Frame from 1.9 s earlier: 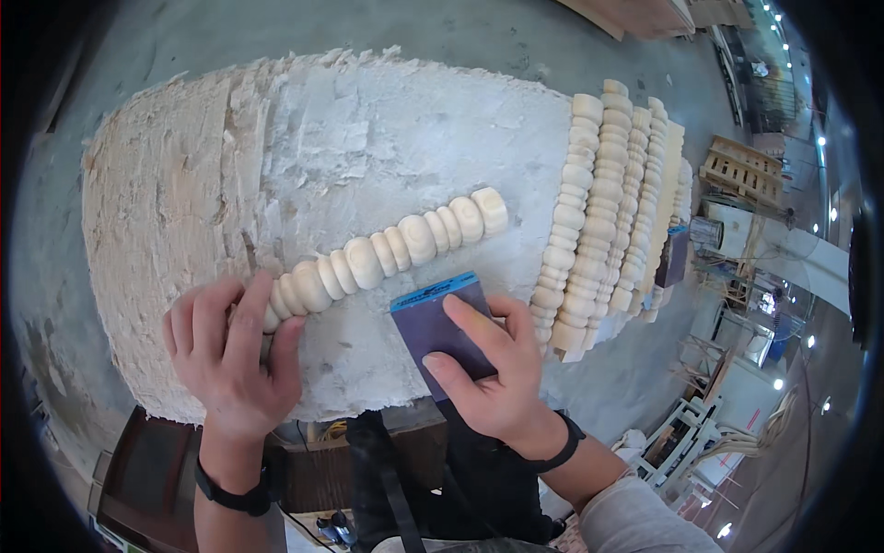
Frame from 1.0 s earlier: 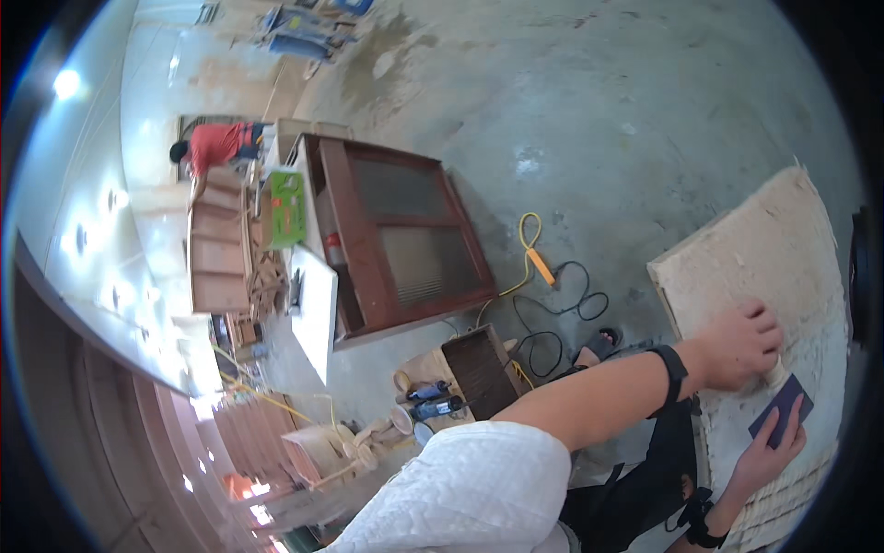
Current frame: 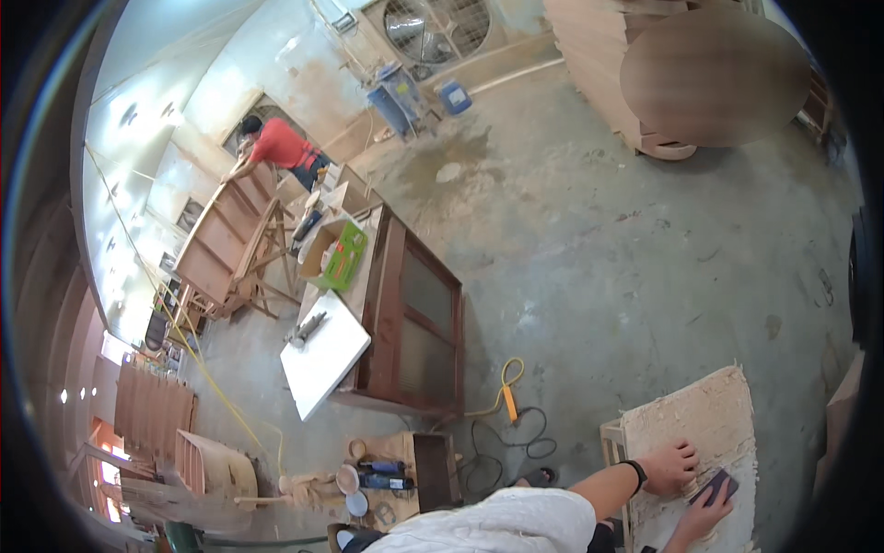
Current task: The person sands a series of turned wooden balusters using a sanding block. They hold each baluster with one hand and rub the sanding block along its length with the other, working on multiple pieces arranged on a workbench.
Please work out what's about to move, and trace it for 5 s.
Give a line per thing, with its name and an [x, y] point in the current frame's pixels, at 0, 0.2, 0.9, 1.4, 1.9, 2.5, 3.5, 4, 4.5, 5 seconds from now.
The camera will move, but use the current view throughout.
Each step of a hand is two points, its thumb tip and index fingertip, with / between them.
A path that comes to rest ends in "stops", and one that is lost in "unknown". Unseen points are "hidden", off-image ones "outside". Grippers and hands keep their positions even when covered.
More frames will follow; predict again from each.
turned wooden baluster: [702, 478] [699, 489] [691, 497] [691, 496] [700, 498] [694, 502] [698, 505] [695, 499] [699, 500] [701, 494]
purple and blue sanding block: [714, 491] [701, 510] [695, 517] [683, 519] [699, 504] [664, 526] [700, 506] [689, 512] [695, 503] [707, 492]
right hand: [712, 494]/[728, 482] [703, 502]/[723, 492] [700, 511]/[717, 503] [690, 517]/[707, 507] [691, 500]/[711, 490] [654, 523]/[678, 517] [699, 505]/[715, 496] [692, 506]/[708, 499] [698, 499]/[714, 491] [706, 491]/[721, 483]

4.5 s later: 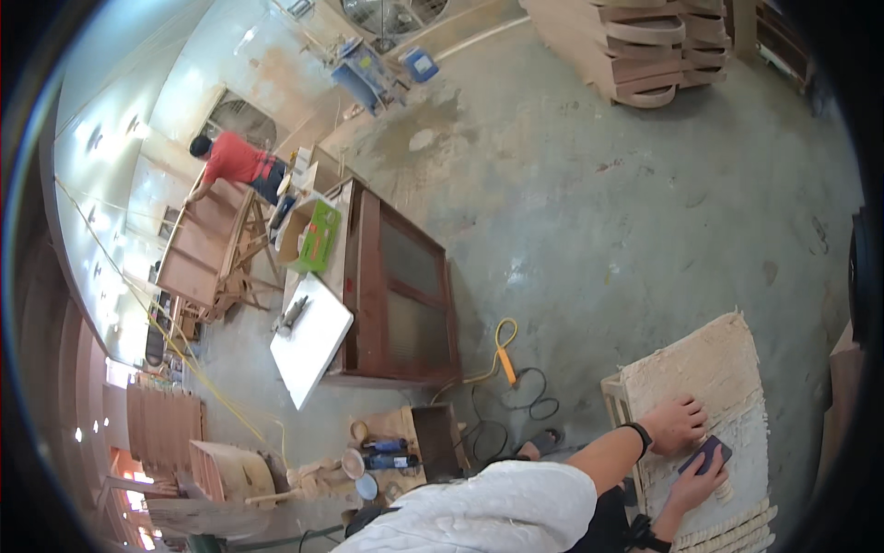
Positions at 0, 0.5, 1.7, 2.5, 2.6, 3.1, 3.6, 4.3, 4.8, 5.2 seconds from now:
turned wooden baluster: [709, 456] [710, 450] [709, 452] [708, 456] [710, 455] [704, 460] [699, 457] [710, 483] stops
purple and blue sanding block: [704, 459] [716, 447] [676, 469] [718, 435] [700, 456] [677, 472] [682, 509] [701, 491] stops
left hand: [688, 443]/[693, 433] [691, 442]/[693, 432] [681, 427]/[691, 417] [683, 427]/[698, 417] [683, 427]/[698, 417] [681, 427]/[697, 419] [681, 420]/[690, 406] [692, 437]/[689, 439] [691, 443]/[690, 441] [688, 444]/[690, 441]
right hand: [708, 455]/[723, 446] [715, 445]/[730, 436] [664, 468]/[688, 458] [709, 435]/[728, 423] [689, 453]/[708, 443] [665, 471]/[688, 461] [693, 517]/[700, 495] [692, 493]/[713, 482] stops

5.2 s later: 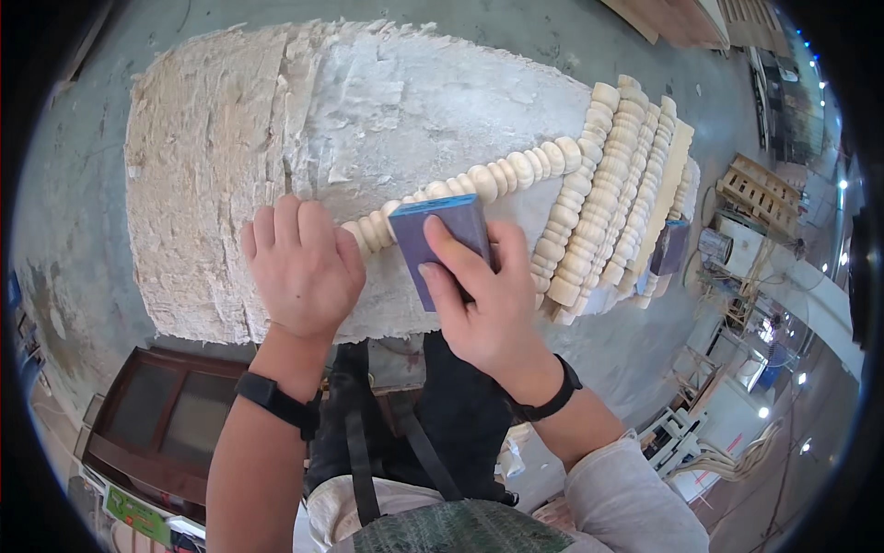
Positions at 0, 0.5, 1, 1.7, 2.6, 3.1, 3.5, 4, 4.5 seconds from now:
turned wooden baluster: [456, 192] [457, 189] [450, 196] [454, 189] [452, 191] [454, 193] [452, 193] [464, 189] [473, 183]
purple and blue sanding block: [442, 250] [455, 289] [458, 279] [397, 193] [484, 263] [401, 275] [424, 269] [358, 267] [336, 228]
left hand: [332, 227]/[322, 230] [326, 219]/[321, 227] [308, 223]/[303, 238] [306, 223]/[306, 244] [307, 220]/[305, 239] [315, 220]/[309, 239] [313, 218]/[310, 240] [325, 225]/[312, 234] [317, 224]/[304, 222]
right hand: [427, 266]/[428, 222] [445, 312]/[448, 275] [445, 299]/[458, 250] [377, 209]/[377, 161] [481, 280]/[541, 212] [392, 314]/[410, 236] [401, 311]/[435, 221] [341, 306]/[358, 223] [323, 280]/[344, 207]

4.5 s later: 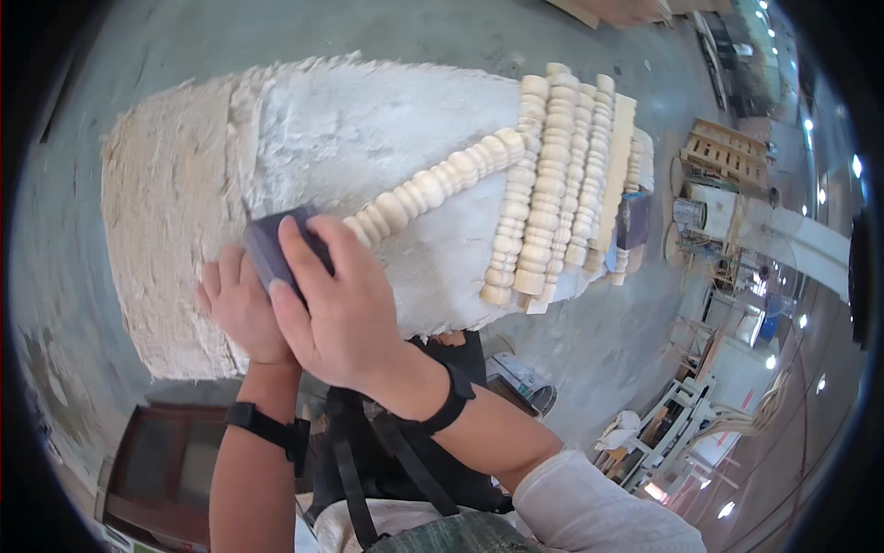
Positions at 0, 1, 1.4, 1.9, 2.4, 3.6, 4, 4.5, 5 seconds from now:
turned wooden baluster: [417, 195] [387, 203] [393, 203] [403, 197] [402, 202] [389, 207] stops
purple and blue sanding block: [293, 259] [355, 338] [417, 296] [338, 227] [318, 203] [393, 329] [393, 329] [392, 329] [357, 303]
left hand: [279, 260]/[267, 259] [255, 260]/[256, 278] [260, 259]/[260, 275] [273, 257]/[273, 273] [275, 257]/[273, 274] [318, 259]/[277, 251] [311, 253]/[275, 247] [311, 254]/[275, 246] [264, 267]/[258, 275]
right hand: [290, 308]/[296, 238] [371, 371]/[367, 314] [401, 340]/[445, 247] [324, 257]/[320, 209] [311, 239]/[305, 193] [383, 354]/[394, 318] [381, 355]/[393, 319] [381, 355]/[393, 318] [353, 323]/[346, 287]

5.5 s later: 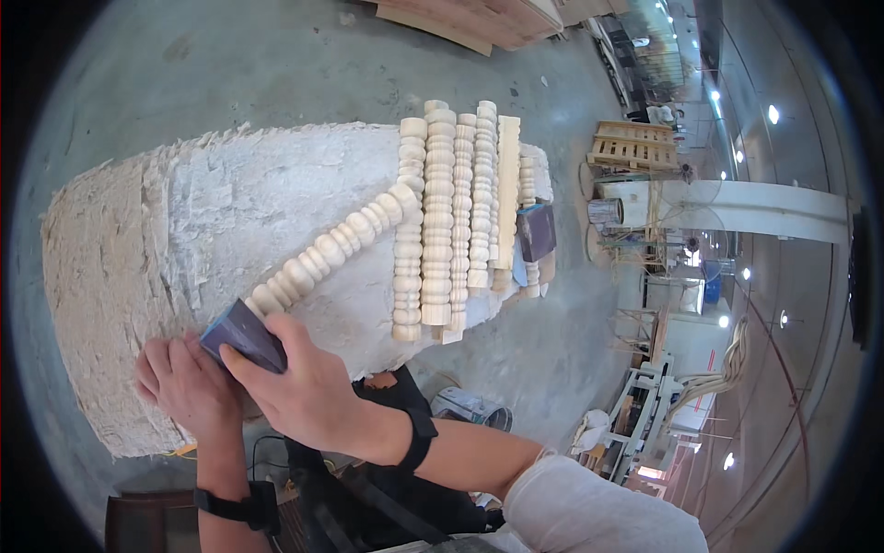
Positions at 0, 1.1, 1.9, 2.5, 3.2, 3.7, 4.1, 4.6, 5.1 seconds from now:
turned wooden baluster: [318, 259] [282, 243] [279, 236] [278, 240] [304, 254] [303, 258] [316, 246] [300, 254] [322, 248]
purple and blue sanding block: [245, 346] [209, 289] [204, 279] [221, 308] [337, 296] [320, 299] [295, 292] [284, 305] [289, 286]
left hand: [193, 334]/[189, 348] [194, 328]/[173, 318] [191, 323]/[175, 325] [192, 329]/[174, 320] [225, 332]/[203, 314] [248, 348]/[226, 313] [267, 338]/[240, 338] [251, 333]/[229, 337] [258, 341]/[244, 334]
right hand: [246, 375]/[226, 346] [200, 311]/[218, 284] [195, 312]/[214, 288] [216, 331]/[227, 303] [355, 279]/[344, 259] [318, 306]/[318, 253] [300, 327]/[290, 281] [284, 335]/[271, 313] [280, 314]/[269, 292]

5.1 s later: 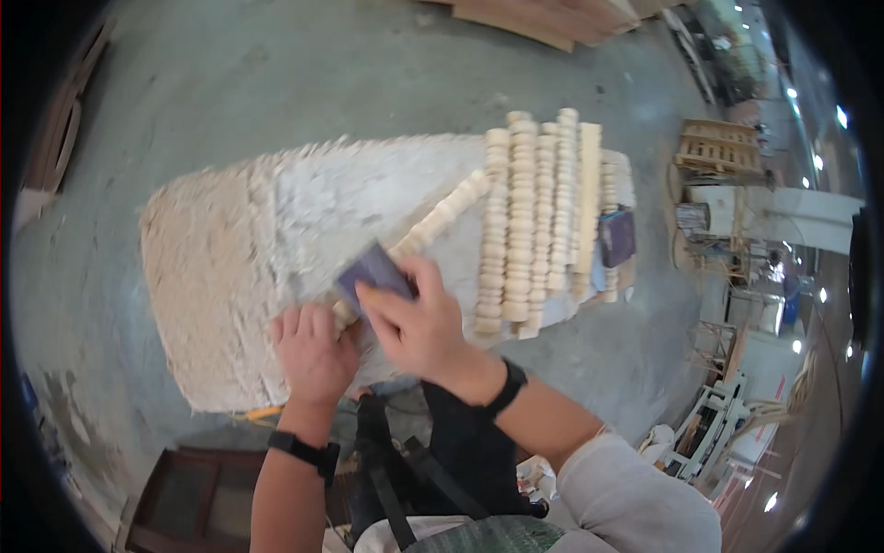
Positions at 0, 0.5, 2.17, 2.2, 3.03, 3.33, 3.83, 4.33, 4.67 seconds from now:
turned wooden baluster: [406, 247] [405, 244] [403, 253] [404, 253] [407, 257] [406, 257] [390, 245] [368, 221] [352, 209]
purple and blue sanding block: [374, 282] [339, 248] [411, 324] [414, 326] [373, 310] [372, 307] [433, 353] [395, 344] [380, 323]
left hand: [345, 327]/[333, 321] [349, 323]/[332, 327] [356, 328]/[334, 327] [357, 328]/[334, 327] [349, 329]/[335, 328] [347, 329]/[334, 330] [342, 318]/[320, 309] [327, 288]/[300, 284] [317, 276]/[290, 270]
right hand: [366, 305]/[356, 287] [336, 271]/[322, 249] [408, 344]/[394, 322] [413, 345]/[400, 322] [370, 328]/[354, 303] [372, 328]/[357, 304] [424, 371]/[433, 329] [397, 347]/[406, 329] [387, 330]/[388, 303]

